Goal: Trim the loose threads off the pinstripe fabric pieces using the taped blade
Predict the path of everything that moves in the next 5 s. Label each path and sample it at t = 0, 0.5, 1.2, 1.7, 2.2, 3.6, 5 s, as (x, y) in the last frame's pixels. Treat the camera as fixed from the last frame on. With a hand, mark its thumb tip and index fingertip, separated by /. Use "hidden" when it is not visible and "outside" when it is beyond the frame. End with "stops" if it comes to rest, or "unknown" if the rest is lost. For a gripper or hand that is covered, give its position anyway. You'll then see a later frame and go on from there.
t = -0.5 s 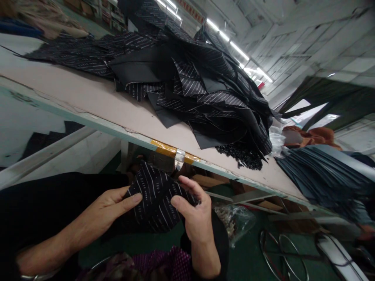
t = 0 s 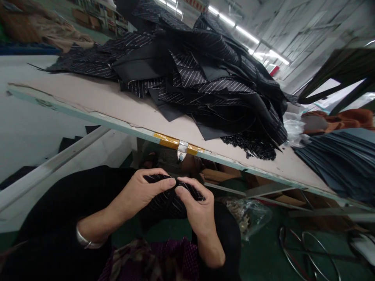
black pinstripe fabric piece with zipper: (168, 198) (165, 192) (163, 179) (167, 175) (166, 174) (172, 174) (180, 174)
left hand: (179, 182)/(173, 185) (178, 179)/(174, 181) (178, 160)/(173, 178) (178, 161)/(174, 175) (179, 160)/(176, 171) (179, 159)/(178, 172) (175, 156)/(174, 160)
right hand: (177, 188)/(176, 180) (182, 187)/(177, 183) (185, 170)/(185, 183) (183, 165)/(183, 178) (183, 162)/(181, 176) (183, 163)/(182, 175) (183, 168)/(181, 172)

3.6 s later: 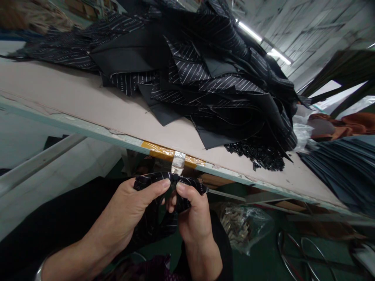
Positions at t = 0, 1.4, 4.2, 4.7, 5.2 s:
black pinstripe fabric piece with zipper: (163, 203) (173, 200) hidden (143, 243) (131, 233)
left hand: (174, 180)/(171, 198) (168, 175)/(167, 180) unknown
right hand: (179, 186)/(176, 203) (178, 190)/(176, 194) (255, 162)/(253, 163) (195, 187)/(195, 189) (163, 183)/(170, 182)

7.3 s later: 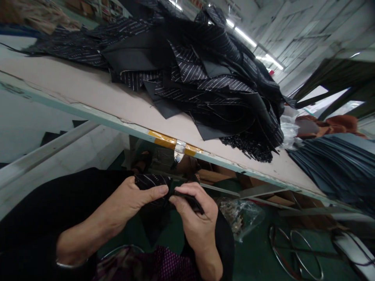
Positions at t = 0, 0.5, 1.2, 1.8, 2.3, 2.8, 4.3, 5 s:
black pinstripe fabric piece with zipper: (159, 199) (152, 188) (155, 182) stops
left hand: (173, 189)/(170, 187) (175, 163)/(168, 180) (175, 163)/(173, 176) stops
right hand: (173, 196)/(174, 193) (183, 175)/(179, 193) (182, 168)/(182, 184) (182, 167)/(180, 184) (182, 168)/(181, 182) stops

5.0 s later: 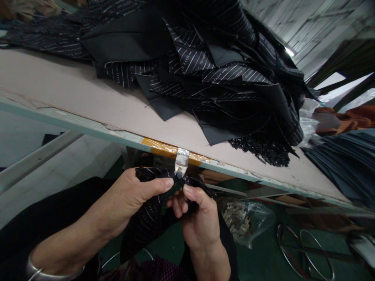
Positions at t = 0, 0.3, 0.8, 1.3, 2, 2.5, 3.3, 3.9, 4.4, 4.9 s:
black pinstripe fabric piece with zipper: (151, 208) (151, 208) (151, 207) (152, 208) (155, 214) (159, 217) (143, 276) (128, 279) (131, 273) (134, 280)
small black zipper slider: (179, 175) (179, 175) (179, 175) (179, 175) (180, 185) (181, 192) (183, 214) (182, 219) (181, 215) (178, 210)
left hand: (179, 183)/(176, 199) (181, 183)/(178, 200) (180, 182)/(178, 196) (180, 183)/(176, 198) (177, 192)/(172, 203) (179, 197)/(169, 206) (188, 216)/(177, 226) (191, 217)/(176, 228) (186, 218)/(181, 221) (186, 216)/(180, 214)
right hand: (186, 188)/(186, 207) (185, 187)/(186, 205) (186, 186)/(187, 203) (186, 188)/(187, 207) (197, 199)/(174, 213) (178, 198)/(178, 190) (181, 220)/(175, 213) (188, 231)/(175, 209) (189, 223)/(180, 203) (185, 217)/(179, 204)

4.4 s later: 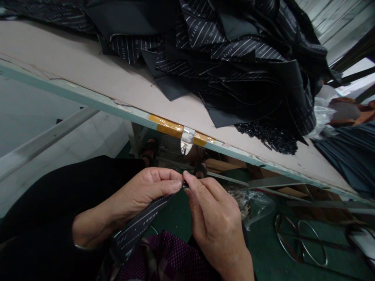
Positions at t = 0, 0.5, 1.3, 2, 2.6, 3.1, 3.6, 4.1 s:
black pinstripe fabric piece with zipper: (141, 222) (143, 228) (135, 223) (132, 226) (137, 227) (138, 228) (137, 228) (134, 225)
small black zipper slider: (185, 184) (182, 180) (175, 178) (179, 176) (178, 175) (177, 174) (174, 174) (172, 175)
left hand: (190, 184)/(184, 190) (190, 183)/(184, 184) (179, 183)/(175, 181) (183, 182)/(177, 185) (183, 180)/(176, 182) (181, 180)/(173, 181) (181, 179)/(172, 178) (174, 180)/(171, 181)
right hand: (192, 192)/(184, 175) (189, 186)/(183, 175) (187, 187)/(175, 178) (183, 183)/(177, 174) (181, 181)/(175, 171) (180, 180)/(174, 170) (183, 179)/(173, 171) (182, 181)/(171, 174)

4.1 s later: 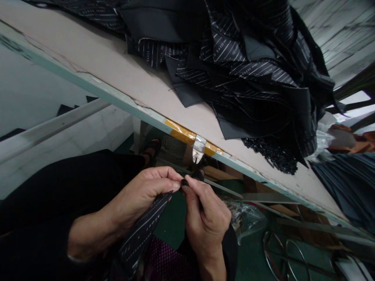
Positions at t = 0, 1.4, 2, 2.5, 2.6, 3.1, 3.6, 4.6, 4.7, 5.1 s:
black pinstripe fabric piece with zipper: (144, 230) (140, 229) (148, 235) (147, 234) (147, 234) (145, 233) (144, 237) (147, 225) (145, 224) (143, 218)
small black zipper slider: (184, 183) (199, 179) (187, 180) (184, 182) (183, 182) (181, 184) (188, 183) (196, 162) stops
left hand: (185, 188)/(180, 188) (189, 185)/(182, 193) (188, 187)/(184, 185) (188, 186)/(181, 185) (189, 187)/(181, 185) (186, 189)/(180, 189) (194, 188)/(195, 188) (184, 168)/(179, 174) (183, 166)/(177, 173) (175, 155)/(170, 165)
right hand: (191, 189)/(183, 181) (198, 183)/(187, 181) (191, 186)/(187, 180) (190, 188)/(182, 180) (190, 188)/(181, 181) (190, 190)/(181, 184) (189, 187)/(186, 176) (195, 172)/(194, 162) (195, 171)/(193, 160) (194, 162)/(195, 148)

